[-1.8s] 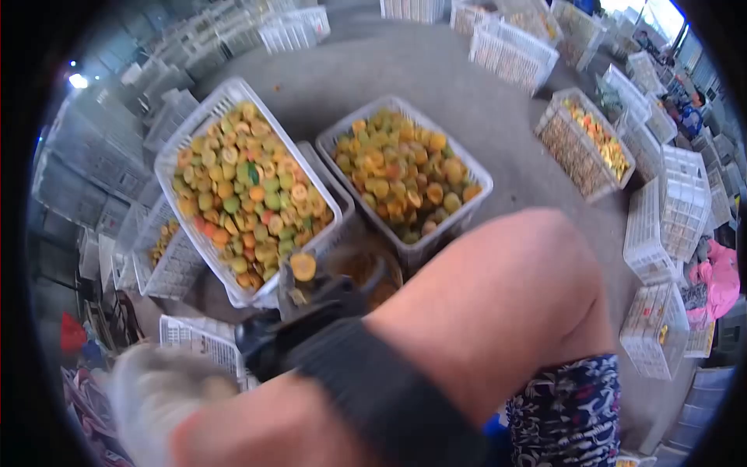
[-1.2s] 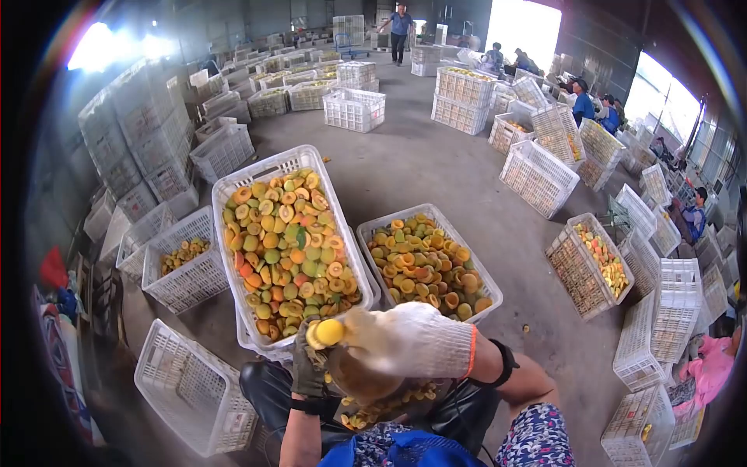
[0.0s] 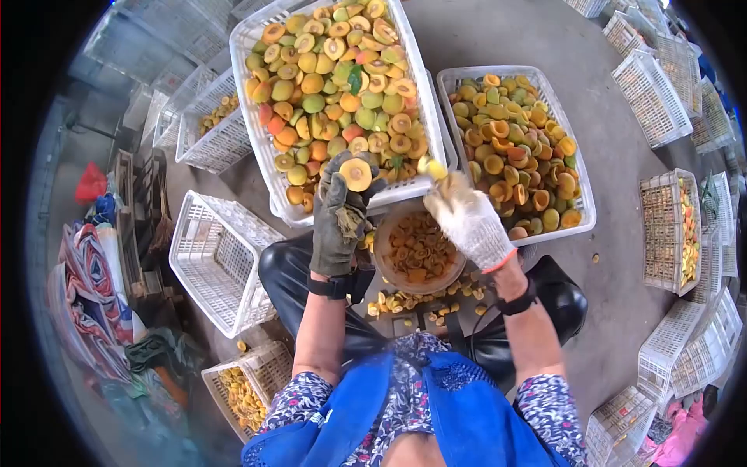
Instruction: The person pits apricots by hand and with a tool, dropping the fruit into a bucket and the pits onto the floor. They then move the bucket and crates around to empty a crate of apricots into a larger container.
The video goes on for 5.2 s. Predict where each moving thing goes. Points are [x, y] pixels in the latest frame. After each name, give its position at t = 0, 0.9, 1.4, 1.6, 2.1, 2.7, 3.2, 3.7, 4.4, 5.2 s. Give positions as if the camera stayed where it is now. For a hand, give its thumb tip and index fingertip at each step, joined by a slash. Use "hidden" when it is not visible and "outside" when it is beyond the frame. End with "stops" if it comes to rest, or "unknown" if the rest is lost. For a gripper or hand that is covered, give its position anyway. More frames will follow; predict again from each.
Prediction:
metal pitting tool: [437, 177] [435, 189] [442, 198] [440, 202] [435, 210] [440, 234] [444, 251] [444, 198] [444, 194] [435, 202]
yellow apricot half: [355, 175] [426, 178] [442, 181] [435, 192] [436, 198] hidden hidden hidden hidden hidden
yellow-green apricot half: hidden hidden hidden hidden hidden hidden hidden [396, 167] [437, 181] [432, 190]
left hand: [336, 176]/[349, 156] [414, 180]/[418, 156] [436, 181]/[442, 165] [420, 175]/[443, 175] [422, 169]/[444, 185] [446, 211]/[444, 221] [363, 145]/[358, 125] [394, 166]/[390, 151] [443, 197]/[433, 167] [423, 179]/[435, 176]
right hand: [431, 198]/[441, 193] [434, 214]/[436, 199] [440, 216]/[437, 215] [439, 220]/[431, 217] [439, 227]/[435, 224] [456, 285]/[453, 286] [457, 263]/[454, 259] [451, 226]/[445, 215] [451, 223]/[452, 218] [436, 219]/[430, 219]

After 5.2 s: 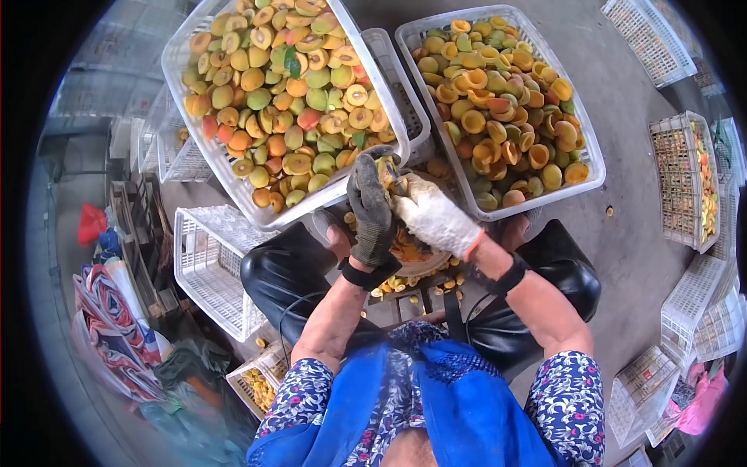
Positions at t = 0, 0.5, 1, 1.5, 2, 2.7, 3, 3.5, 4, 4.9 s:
metal pitting tool: [397, 184] [401, 185] [398, 198] [422, 243] [403, 232] [389, 172] [397, 169] [404, 178] [400, 170] [405, 174]
yellow-green apricot half: [386, 173] [396, 174] [391, 188] [363, 170] hidden hidden hidden hidden hidden hidden
yellow apricot half: hidden hidden hidden hidden hidden [358, 151] [382, 154] [390, 164] [381, 156] [393, 161]
left hand: [370, 164]/[390, 154] [373, 163]/[399, 154] [363, 151]/[402, 169] [341, 144]/[369, 144] [291, 153]/[282, 153] [351, 158]/[353, 139] [381, 165]/[367, 141] [366, 159]/[378, 145] [359, 162]/[361, 142] [379, 167]/[380, 137]
right hand: [399, 206]/[394, 205] [407, 216]/[401, 202] [397, 223]/[395, 212] [418, 262]/[420, 254] [420, 254]/[422, 249] [399, 204]/[389, 189] [408, 200]/[405, 189] [420, 202]/[418, 194] [400, 204]/[402, 187] [399, 197]/[400, 189]

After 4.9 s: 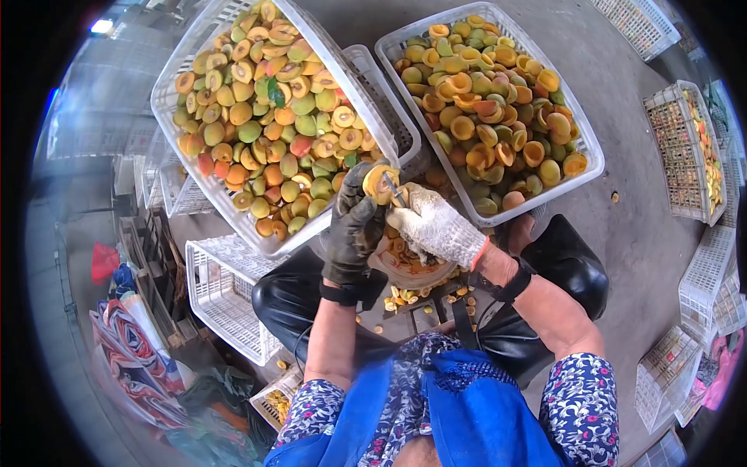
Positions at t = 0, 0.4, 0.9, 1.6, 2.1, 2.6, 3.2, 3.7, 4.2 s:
metal pitting tool: [396, 193] [385, 216] [375, 234] [418, 250] [408, 239] [397, 198] [395, 187] [389, 215] [417, 259]
yellow apricot half: [381, 183] [372, 203] [362, 222] hidden hidden hidden hidden hidden hidden
yellow apricot half: hidden hidden hidden hidden hidden [341, 157] [384, 174] [378, 202] [381, 196]
left hand: [366, 191]/[366, 160] [345, 171]/[382, 185] [337, 183]/[361, 214] [324, 138]/[316, 130] [336, 149]/[324, 137] [337, 162]/[339, 146] [384, 191]/[370, 162] [350, 169]/[385, 176] [362, 163]/[395, 174]
right hand: [392, 217]/[393, 208] [386, 233]/[386, 230] [383, 251]/[385, 266] [428, 261]/[432, 255] [412, 255]/[417, 245] [401, 222]/[401, 211] [397, 219]/[400, 206] [393, 232]/[389, 216] [426, 276]/[428, 270]

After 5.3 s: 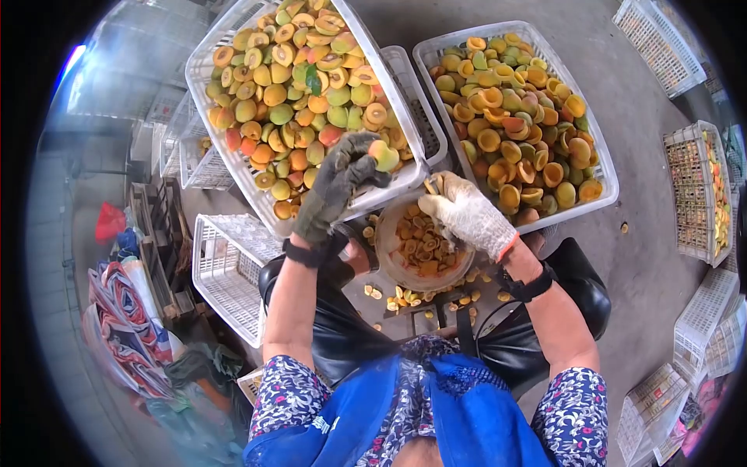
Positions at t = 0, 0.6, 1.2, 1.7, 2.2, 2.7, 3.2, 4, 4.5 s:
metal pitting tool: [430, 189] [416, 202] [417, 202] [415, 225] [445, 250] [445, 237] [443, 218] [436, 176] [438, 179]
yellow-green apricot half: [383, 155] [403, 180] [416, 187] [409, 212] [448, 147] hidden hidden hidden hidden
left hand: [374, 160]/[379, 143] [379, 168]/[406, 157] [399, 179]/[420, 168] [394, 168]/[417, 208] [422, 118]/[449, 125] [351, 110]/[325, 112] [355, 120]/[343, 112] [399, 166]/[404, 132] [418, 181]/[415, 141]
right hand: [428, 206]/[432, 204] [424, 229]/[421, 215] [423, 233]/[422, 223] [412, 254]/[420, 263] [454, 259]/[454, 255] [449, 257]/[450, 250] [436, 249]/[429, 244] [436, 200]/[435, 186] [429, 198]/[426, 201]

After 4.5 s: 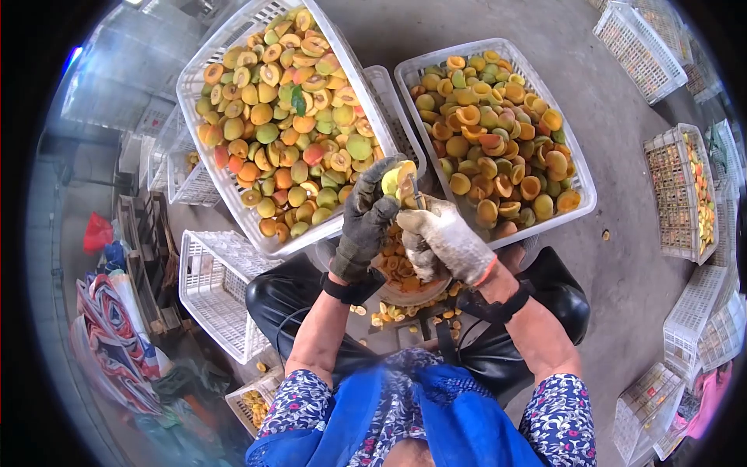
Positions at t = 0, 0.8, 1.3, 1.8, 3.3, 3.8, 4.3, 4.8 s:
metal pitting tool: [414, 196] [394, 252] [413, 269] [408, 273] [388, 224] [395, 228] [391, 256] [425, 272]
large yellow apricot half: [399, 180] [391, 238] [455, 156] [466, 149] stops
green apricot half: [358, 147] [358, 147] [358, 147] [358, 148] [377, 214] [384, 218] [390, 241] [445, 164]
left hand: [395, 198]/[393, 161] [396, 211]/[411, 231] [402, 141]/[425, 134] [362, 146]/[352, 129] [361, 224]/[373, 186] [359, 196]/[394, 197] [383, 213]/[405, 231] [432, 174]/[431, 138]
right hand: [407, 214]/[403, 217] [389, 268]/[389, 278] [420, 279]/[421, 276] [416, 288]/[413, 279] [389, 252]/[390, 243] [393, 253]/[390, 254] [390, 271]/[394, 275] [430, 283]/[435, 278]

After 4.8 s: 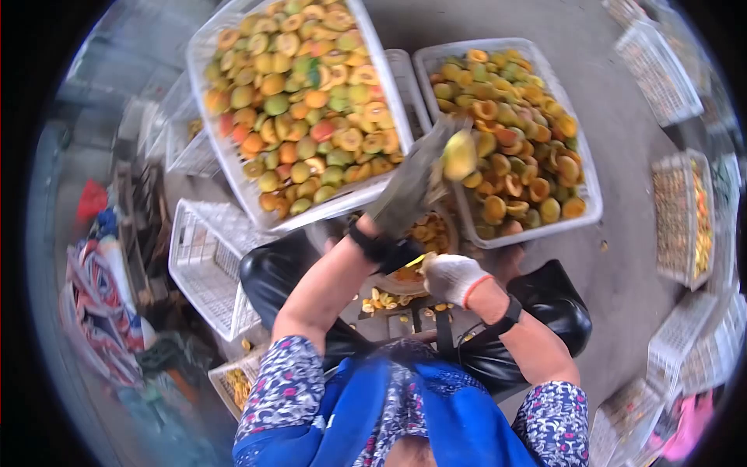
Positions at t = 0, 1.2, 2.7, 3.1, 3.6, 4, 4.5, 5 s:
metal pitting tool: [427, 263] [415, 199] [408, 264] [416, 248] [411, 203] [404, 192] [403, 205] [399, 235]
green apricot half: [460, 155] [550, 113] stops
yellow apricot half: hidden [390, 171] [345, 202] hidden hidden hidden hidden hidden
orange-red apricot half: hidden hidden hidden [335, 126] [345, 138] [390, 180] [398, 193] [400, 217]
left hand: [454, 163]/[455, 126] [385, 177]/[382, 153] [323, 174]/[353, 184] [334, 122]/[329, 118] [342, 145]/[344, 123] [388, 196]/[382, 154] [385, 176]/[410, 172] [394, 187]/[417, 214]
right hand: [432, 275]/[437, 270] [414, 224]/[409, 216] [414, 280]/[420, 275] [424, 267]/[424, 262] [414, 233]/[410, 221] [410, 229]/[410, 219] [402, 236]/[402, 225] [397, 252]/[391, 245]

